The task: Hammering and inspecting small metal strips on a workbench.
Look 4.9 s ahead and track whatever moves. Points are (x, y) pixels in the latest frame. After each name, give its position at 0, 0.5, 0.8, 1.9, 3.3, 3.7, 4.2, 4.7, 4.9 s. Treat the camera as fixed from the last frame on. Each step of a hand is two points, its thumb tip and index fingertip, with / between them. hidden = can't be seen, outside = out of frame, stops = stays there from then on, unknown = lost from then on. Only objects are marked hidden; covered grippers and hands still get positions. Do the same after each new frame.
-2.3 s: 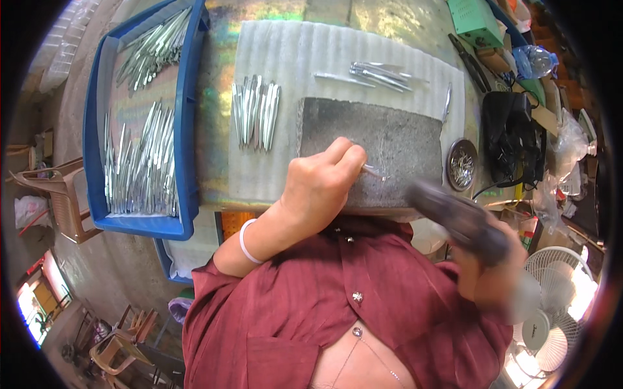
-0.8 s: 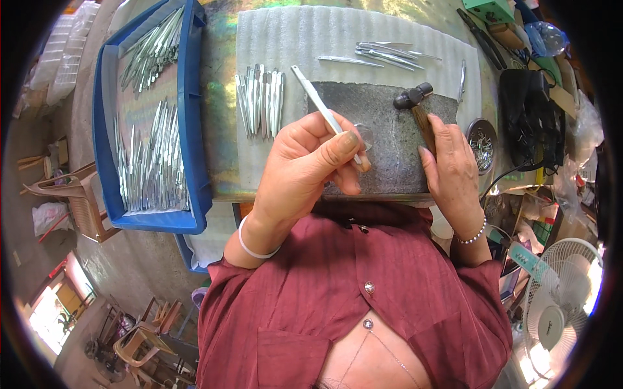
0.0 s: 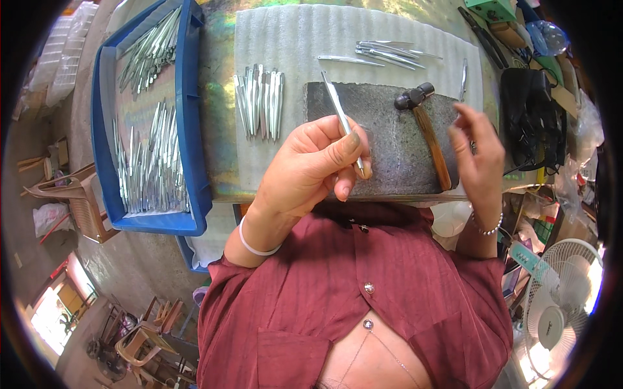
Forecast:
slim silver metal strip: (344, 122) (358, 121) (346, 128) (390, 172) (386, 172) (391, 176) (380, 203) stops
silver compass leg with small thumbscrew: (463, 81) (463, 81) (463, 81) (401, 164) (401, 163) (404, 169) (386, 198) stops
left hand: (354, 131)/(362, 150) (376, 144)/(375, 139) (367, 161)/(364, 136) (390, 187)/(400, 171) (386, 182)/(388, 168) (389, 188)/(389, 177) (383, 197)/(378, 191) (390, 183)/(384, 182) (393, 183)/(385, 184)
right hand: (454, 128)/(458, 107) (476, 65)/(485, 55) (462, 62)/(467, 49) (421, 170)/(432, 155) (395, 174)/(404, 163) (395, 179)/(404, 167) (392, 175)/(400, 181) (392, 149)/(397, 164) (393, 148)/(397, 163)

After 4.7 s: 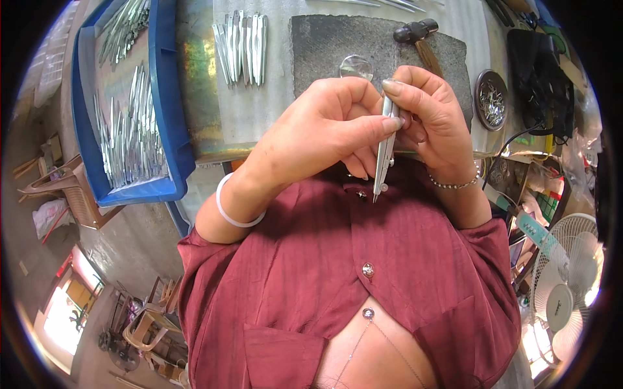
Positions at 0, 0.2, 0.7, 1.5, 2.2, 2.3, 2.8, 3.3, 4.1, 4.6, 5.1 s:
slim silver metal strip: (383, 148) (384, 147) (390, 149) (428, 146) (430, 136) (421, 131) (369, 83) (403, 93) (379, 166) (379, 161) (376, 158)
silver compass leg with small thumbscrew: (391, 146) (392, 147) (400, 148) (430, 149) (430, 139) (419, 137) (469, 23) (461, 26) stops
left hand: (395, 119)/(388, 121) (398, 118)/(389, 122) (414, 123)/(396, 130) (451, 110)/(434, 125) (458, 109)/(436, 117) (451, 116)/(428, 115) (357, 63)/(355, 48) (375, 81)/(373, 77) (384, 170)/(377, 169) (384, 168)/(378, 166) (387, 166)/(384, 157)
right hand: (395, 82)/(401, 100) (395, 81)/(402, 99) (410, 82)/(413, 99) (455, 85)/(452, 106) (459, 81)/(455, 99) (457, 78)/(451, 95) (473, 7)/(477, 4) (424, 117)/(430, 94) (385, 133)/(380, 131) (384, 131)/(378, 129) (382, 124)/(374, 125)

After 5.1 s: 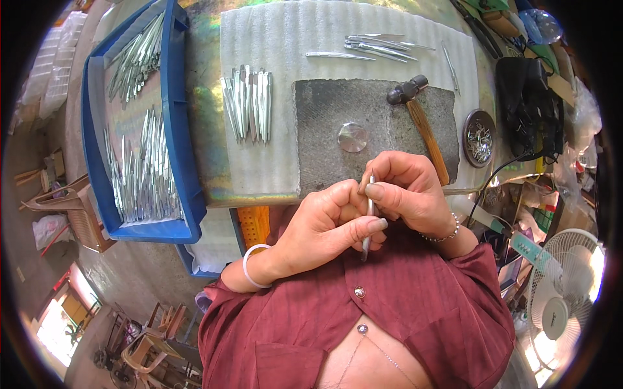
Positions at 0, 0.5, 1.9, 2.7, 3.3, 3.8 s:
slim silver metal strip: (369, 216) (370, 215) (364, 203) (354, 191) (343, 193) (344, 197)
left hand: (378, 222)/(376, 213) (382, 229)/(358, 219) (377, 213)/(353, 209) (359, 193)/(365, 193) (349, 195)/(353, 193) (350, 200)/(348, 199)
right hand: (374, 188)/(367, 188) (378, 182)/(366, 187) (370, 170)/(366, 173) (353, 166)/(360, 165) (339, 164)/(345, 166) (348, 163)/(349, 165)

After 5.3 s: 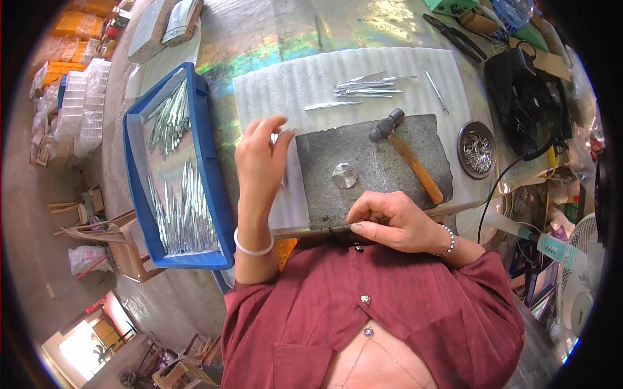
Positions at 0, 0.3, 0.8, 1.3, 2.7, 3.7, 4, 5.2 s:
ball-peen hammer with wooden handle: (405, 153) (399, 149) (395, 147) (481, 144) (498, 122) (392, 161) (392, 163) (385, 157)
slim silver metal strip: (333, 104) (328, 105) (331, 112) (323, 110) (329, 177) (330, 189) (330, 189) (303, 178)
left hand: (289, 133)/(281, 122) (308, 114)/(302, 109) (306, 124)/(299, 115) (300, 121)/(296, 117) (331, 191)/(332, 183) (329, 190)/(340, 186) (329, 189)/(341, 187) (331, 183)/(331, 178)
right hand: (359, 227)/(357, 223) (407, 180)/(411, 162) (412, 173)/(416, 146) (480, 151)/(486, 136) (491, 133)/(491, 128) (363, 195)/(369, 192) (362, 194)/(368, 192) (381, 184)/(377, 164)

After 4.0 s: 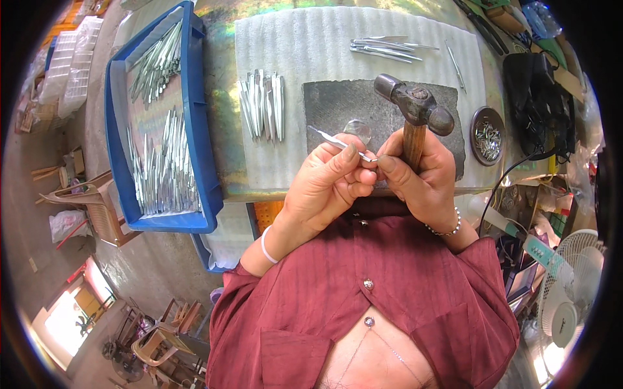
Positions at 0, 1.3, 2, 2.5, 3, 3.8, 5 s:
ball-peen hammer with wooden handle: (414, 128) (401, 123) (405, 131) (412, 131) (387, 148) (437, 190) (422, 122)
slim silver metal strip: (342, 146) (310, 131) (320, 135) (365, 162) (378, 159) (380, 155) (282, 118)
left hand: (341, 145)/(355, 145) (342, 140)/(343, 135) (345, 138)/(349, 137) (349, 148)/(361, 136) (354, 155)/(361, 141) (354, 149)/(362, 143) (303, 124)/(323, 126)
right hand: (382, 156)/(387, 155) (396, 149)/(394, 128) (403, 153)/(397, 126) (393, 159)/(391, 126) (389, 177)/(383, 141) (442, 213)/(443, 168) (437, 151)/(436, 112)

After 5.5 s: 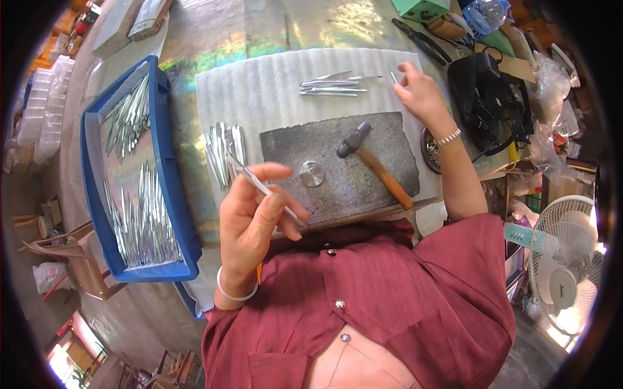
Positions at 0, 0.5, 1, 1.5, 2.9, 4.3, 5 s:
silver compass leg with small thumbscrew: (398, 86) (403, 152) (339, 186) (338, 193) (357, 221) (404, 95) (404, 95)
slim silver metal strip: (265, 190) (303, 194) (326, 199) (330, 201) (348, 224) (337, 217) (321, 224)
left hand: (285, 197)/(281, 171) (306, 196)/(313, 182) (326, 206)/(326, 195) (331, 213)/(326, 211) (367, 206)/(351, 208) (337, 236)/(329, 230) (326, 229)/(328, 225)
right hand: (400, 83)/(403, 72) (401, 133)/(394, 138) (332, 197)/(336, 185) (331, 204)/(338, 194) (364, 169)/(367, 181) (337, 217)/(333, 212) (314, 200)/(312, 203)

